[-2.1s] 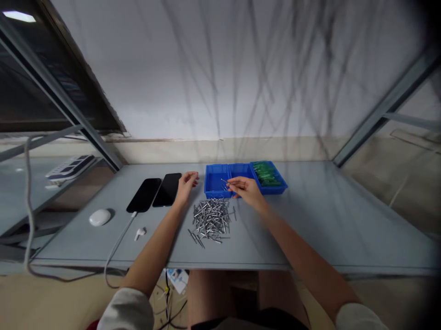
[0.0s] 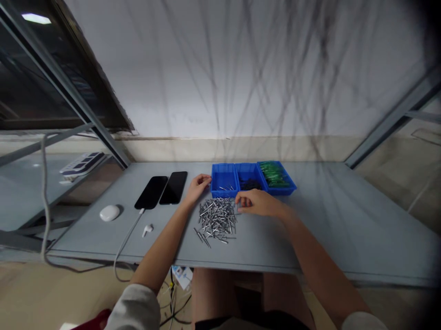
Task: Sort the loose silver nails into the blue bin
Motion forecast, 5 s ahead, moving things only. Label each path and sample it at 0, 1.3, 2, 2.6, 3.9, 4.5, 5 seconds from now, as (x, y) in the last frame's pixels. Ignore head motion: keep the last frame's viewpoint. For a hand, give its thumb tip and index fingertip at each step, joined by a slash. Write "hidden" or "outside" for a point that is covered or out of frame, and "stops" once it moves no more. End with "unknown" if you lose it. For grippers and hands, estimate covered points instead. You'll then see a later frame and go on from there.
silver nail: (238, 207) (230, 187) hidden hidden hidden hidden hidden
silver nail: hidden hidden hidden (231, 214) (235, 186) (231, 182) hidden
right hand: (239, 211)/(237, 207) (236, 186)/(238, 186) (238, 209)/(234, 208) (235, 217)/(233, 218) (237, 185)/(236, 184) (238, 184)/(235, 182) (235, 194)/(230, 190)

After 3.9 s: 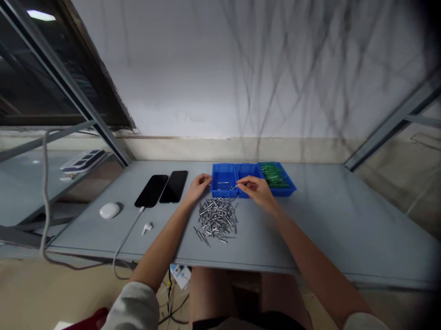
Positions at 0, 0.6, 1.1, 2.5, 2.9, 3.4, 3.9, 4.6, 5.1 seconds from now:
silver nail: hidden hidden hidden (235, 203) (233, 198) (230, 186) (234, 184) (228, 190) hidden
right hand: (237, 185)/(236, 184) (238, 184)/(235, 182) (235, 194)/(230, 190) (240, 206)/(237, 207) (236, 197)/(235, 196) (237, 187)/(235, 186) (241, 185)/(238, 183) (236, 191)/(231, 189) (240, 202)/(234, 200)

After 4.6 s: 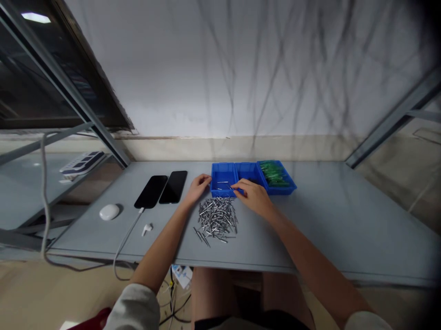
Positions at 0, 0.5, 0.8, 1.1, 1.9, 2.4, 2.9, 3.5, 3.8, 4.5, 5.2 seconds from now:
silver nail: hidden hidden hidden hidden hidden (237, 199) (238, 198) (231, 185) (230, 186) hidden hidden
left hand: (213, 178)/(212, 181) (213, 178)/(212, 181) (213, 178)/(212, 181) (213, 178)/(213, 181) (213, 178)/(212, 181) (213, 178)/(212, 181) (213, 178)/(212, 181) (213, 178)/(212, 181) (213, 178)/(213, 182) (213, 178)/(212, 181) (200, 176)/(200, 170)
right hand: (236, 191)/(231, 188) (239, 202)/(233, 199) (240, 203)/(233, 199) (240, 203)/(235, 201) (243, 202)/(241, 204) (245, 204)/(243, 205) (248, 201)/(246, 204) (237, 186)/(237, 187) (236, 186)/(236, 188) (239, 186)/(238, 187) (236, 204)/(234, 201)

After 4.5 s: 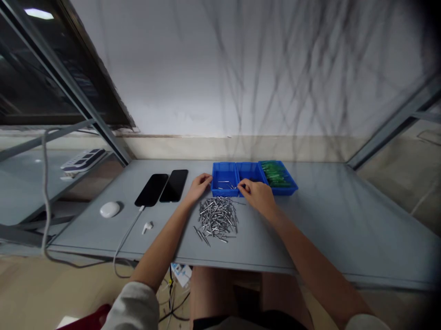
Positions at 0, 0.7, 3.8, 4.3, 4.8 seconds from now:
silver nail: (241, 204) (241, 204) (230, 186) hidden hidden
left hand: (214, 177)/(213, 180) (201, 175)/(200, 169) unknown
right hand: (239, 186)/(239, 187) (237, 203)/(235, 201) (237, 187)/(235, 188) (233, 196)/(229, 196) (233, 202)/(233, 204)

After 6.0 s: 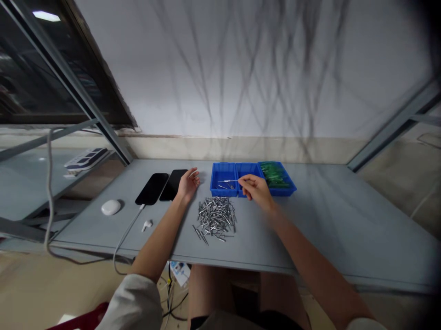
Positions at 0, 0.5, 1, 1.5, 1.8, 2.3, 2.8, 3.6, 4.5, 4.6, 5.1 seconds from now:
silver nail: hidden hidden hidden hidden (221, 205) (224, 199) (225, 187) (226, 188) hidden hidden hidden
right hand: (238, 180)/(238, 183) (238, 186)/(238, 187) (228, 198)/(226, 198) (223, 207)/(221, 207) (224, 206)/(222, 208) (228, 200)/(226, 201) (234, 187)/(234, 187) (232, 189)/(232, 188) (227, 203)/(225, 202) (225, 203)/(225, 202) (223, 203)/(223, 205)

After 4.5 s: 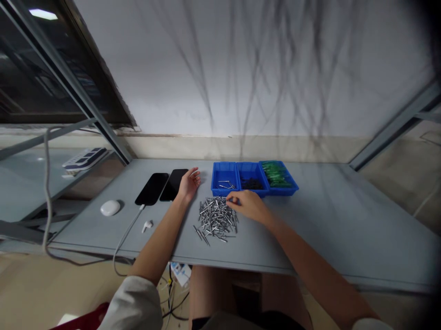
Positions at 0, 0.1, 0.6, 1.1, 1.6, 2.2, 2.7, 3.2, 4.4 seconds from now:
silver nail: hidden hidden hidden (221, 201) (219, 198) (229, 180) (229, 188) hidden hidden
right hand: (228, 203)/(226, 202) (226, 203)/(225, 202) (224, 203)/(224, 204) (223, 203)/(224, 204) (223, 201)/(223, 203) (234, 183)/(233, 184) (236, 186)/(233, 185) (231, 199)/(226, 197) (233, 202)/(230, 203)

